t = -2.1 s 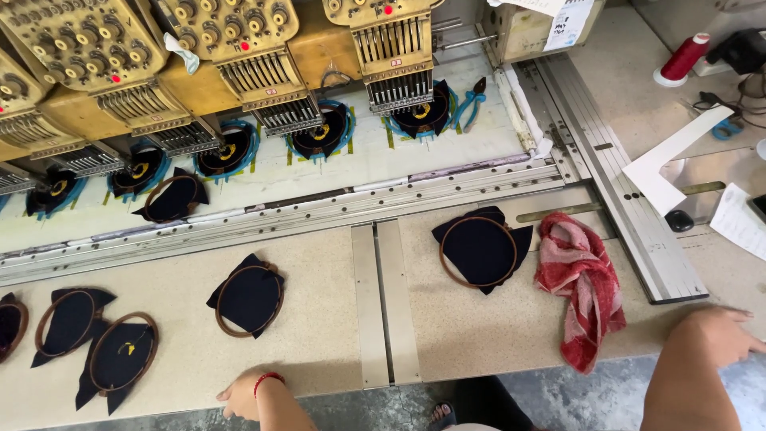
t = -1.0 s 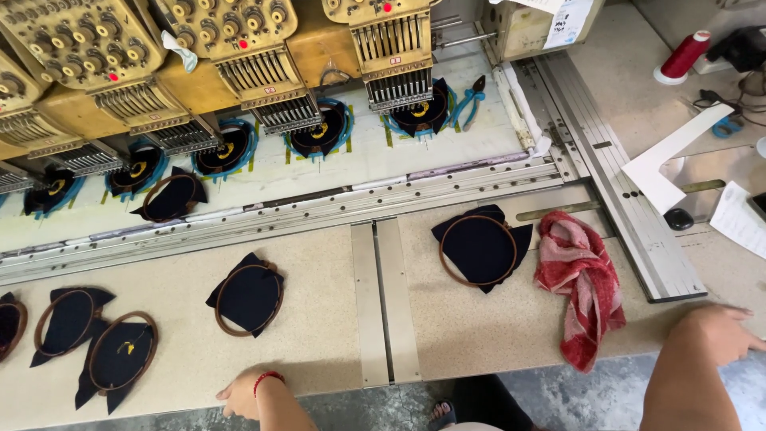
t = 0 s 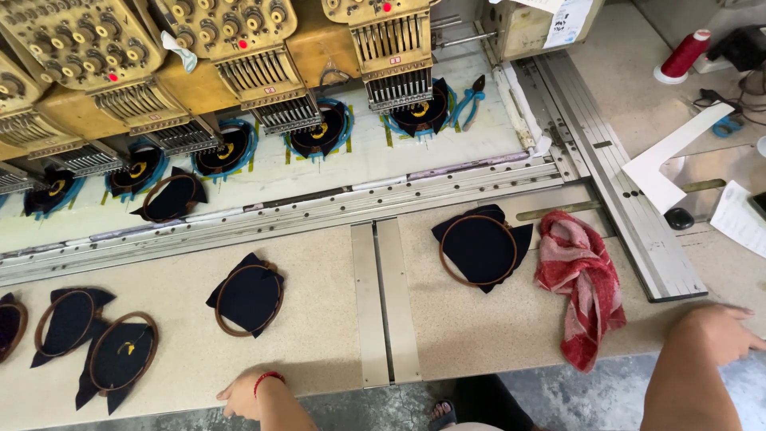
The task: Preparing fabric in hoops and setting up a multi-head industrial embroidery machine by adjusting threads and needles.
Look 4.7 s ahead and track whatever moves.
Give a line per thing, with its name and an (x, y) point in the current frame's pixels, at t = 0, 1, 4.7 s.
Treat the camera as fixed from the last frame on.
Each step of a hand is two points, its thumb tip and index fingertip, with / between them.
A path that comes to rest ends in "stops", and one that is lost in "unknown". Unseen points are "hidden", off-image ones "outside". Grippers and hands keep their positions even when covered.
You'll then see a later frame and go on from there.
right hand: (760, 311)/outside (591, 238)/(600, 225) outside/(8, 335)

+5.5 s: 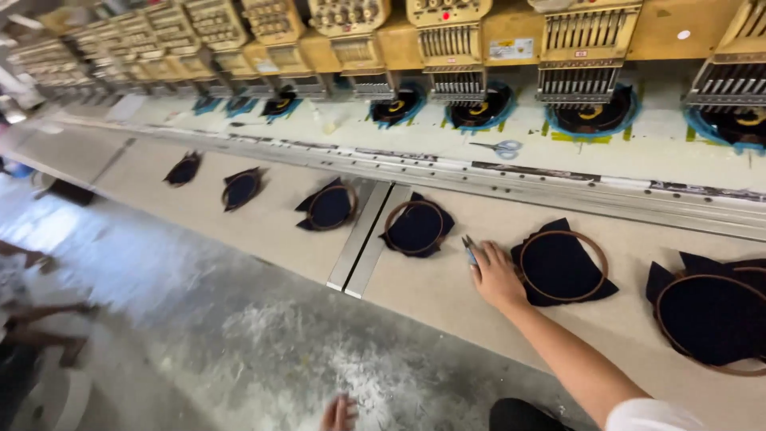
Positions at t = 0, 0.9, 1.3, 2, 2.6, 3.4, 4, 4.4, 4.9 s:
small blue thread snips: (469, 251) (496, 261) (507, 202) (475, 67) (483, 54) (485, 53) (480, 50) (492, 47) outside
left hand: (342, 390)/(348, 386) (467, 85)/(464, 82) (439, 112)/(453, 116) (452, 56)/(446, 66) (444, 44)/(449, 30) (448, 38)/(451, 30) (452, 36)/(453, 31) (455, 68)/(455, 70) (423, 99)/(421, 101)
right hand: (471, 265)/(472, 245) (508, 275)/(504, 256) (493, 189)/(491, 186) (456, 65)/(457, 66) (467, 47)/(468, 49) (469, 46)/(470, 47) (465, 42)/(466, 44) (475, 33)/(480, 32) outside

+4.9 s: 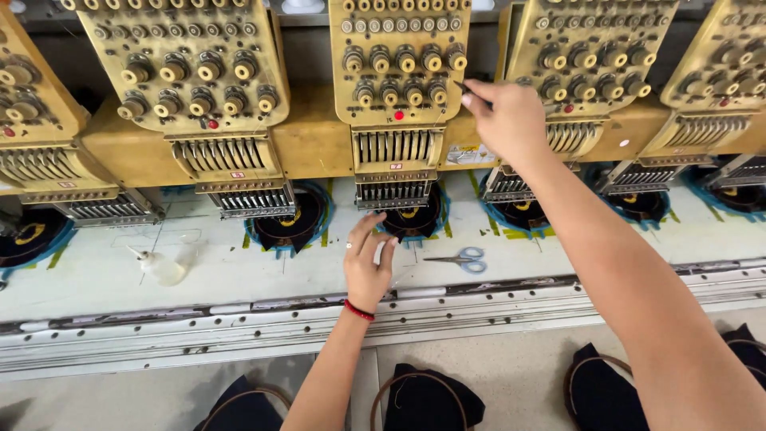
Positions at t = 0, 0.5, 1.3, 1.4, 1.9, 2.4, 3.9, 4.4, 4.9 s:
small blue thread snips: (472, 92) (449, 66) (449, 163) (450, 174) (450, 224) (426, 279) stops
left hand: (392, 235)/(392, 239) (368, 264)/(370, 264) stops
right hand: (463, 101)/(458, 86) (446, 75)/(453, 62) (458, 76)/(467, 89) (456, 76)/(468, 90) (437, 236)/(437, 230) (480, 267)/(473, 251) (441, 73)/(441, 53) unknown

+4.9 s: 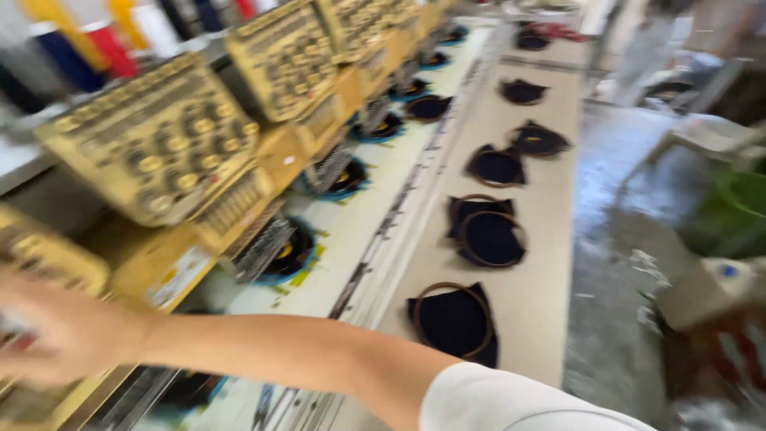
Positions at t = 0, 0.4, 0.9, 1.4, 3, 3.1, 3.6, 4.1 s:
scissors with light blue handles: hidden (14, 329) (9, 264) (41, 246) hidden hidden hidden hidden
left hand: (225, 417)/(221, 417) outside outside outside unknown
right hand: (3, 366)/(9, 325) outside outside outside (581, 375)/(562, 360) (632, 376)/(625, 368) unknown

